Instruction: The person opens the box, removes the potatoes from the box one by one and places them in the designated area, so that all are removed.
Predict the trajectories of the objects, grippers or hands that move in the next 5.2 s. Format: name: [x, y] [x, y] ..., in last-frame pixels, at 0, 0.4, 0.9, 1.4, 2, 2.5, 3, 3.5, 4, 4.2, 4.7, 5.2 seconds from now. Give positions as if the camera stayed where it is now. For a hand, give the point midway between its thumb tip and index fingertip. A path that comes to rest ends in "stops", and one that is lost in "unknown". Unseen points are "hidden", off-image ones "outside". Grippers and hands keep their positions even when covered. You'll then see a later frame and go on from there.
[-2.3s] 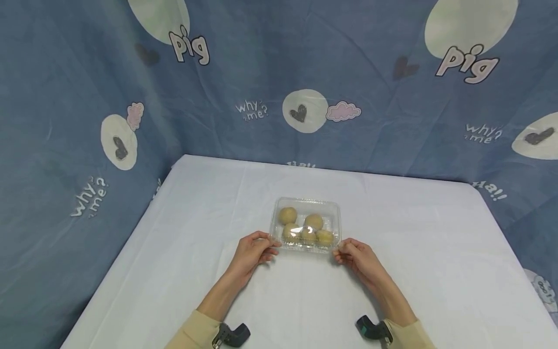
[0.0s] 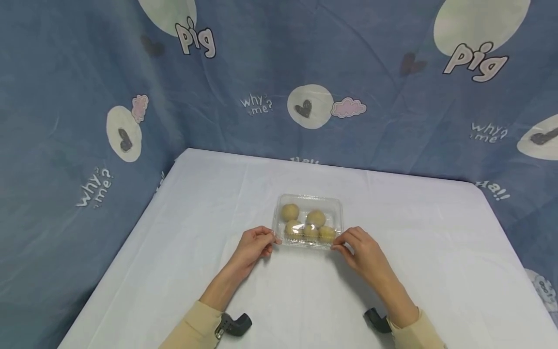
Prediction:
right hand: [325, 245] [328, 241] [329, 239] [324, 244] [303, 241] [301, 238] [305, 235] [306, 227] [308, 222] [312, 220] [329, 219] [334, 229]

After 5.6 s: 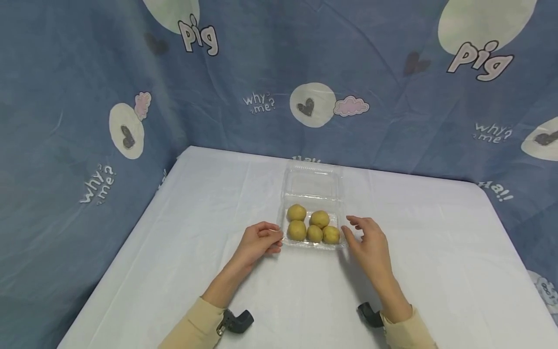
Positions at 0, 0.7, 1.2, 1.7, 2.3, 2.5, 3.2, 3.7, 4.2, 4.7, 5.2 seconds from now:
small yellow potato: [331, 235] [329, 235] [328, 234] [327, 233] [332, 226] [332, 226] [339, 222] [349, 223] [360, 225] [366, 228] [374, 232]
left hand: [273, 231] [274, 218] stops
right hand: [335, 223] [323, 235] [318, 231] [317, 232] [320, 224] [320, 224] [329, 217] [340, 218] [351, 220] [358, 222] [364, 227]

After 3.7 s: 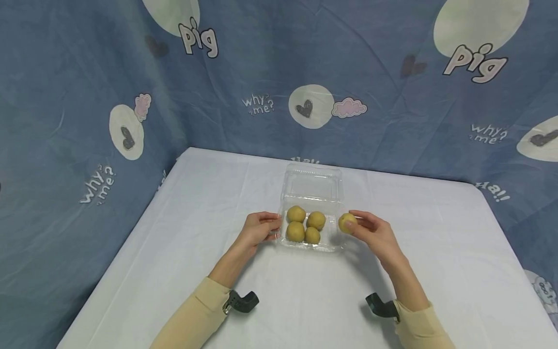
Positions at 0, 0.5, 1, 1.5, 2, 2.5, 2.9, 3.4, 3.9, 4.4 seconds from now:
small yellow potato: [347, 223] [358, 225] [364, 228] [372, 232] [377, 234] [379, 236] [382, 236] [383, 236] stops
right hand: [338, 218] [349, 220] [356, 222] [363, 227] [368, 228] [370, 229] [371, 229] [374, 228] [379, 228] [387, 234]

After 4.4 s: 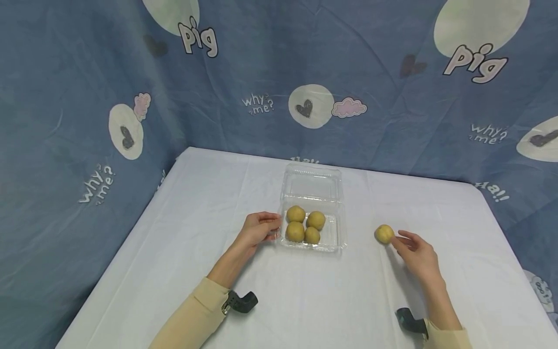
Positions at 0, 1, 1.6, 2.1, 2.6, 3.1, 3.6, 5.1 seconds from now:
right hand: [387, 234] [369, 246] [355, 243] [349, 238] [340, 235] [332, 232] [324, 232] [305, 232]

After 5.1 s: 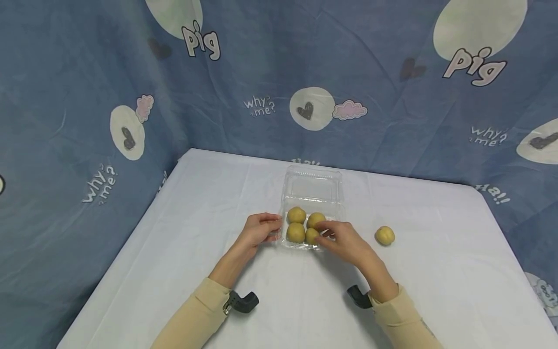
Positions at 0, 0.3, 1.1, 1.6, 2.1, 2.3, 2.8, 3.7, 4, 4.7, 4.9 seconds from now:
small yellow potato: [312, 237] [312, 236] [311, 235] [311, 235] [313, 234] [314, 232] [318, 231] [329, 232] [335, 234] [349, 242] [353, 243]
right hand: [306, 233] [304, 234] [300, 231] [299, 232] [301, 230] [303, 229] [307, 228] [319, 228] [325, 231] [339, 238] [343, 239]

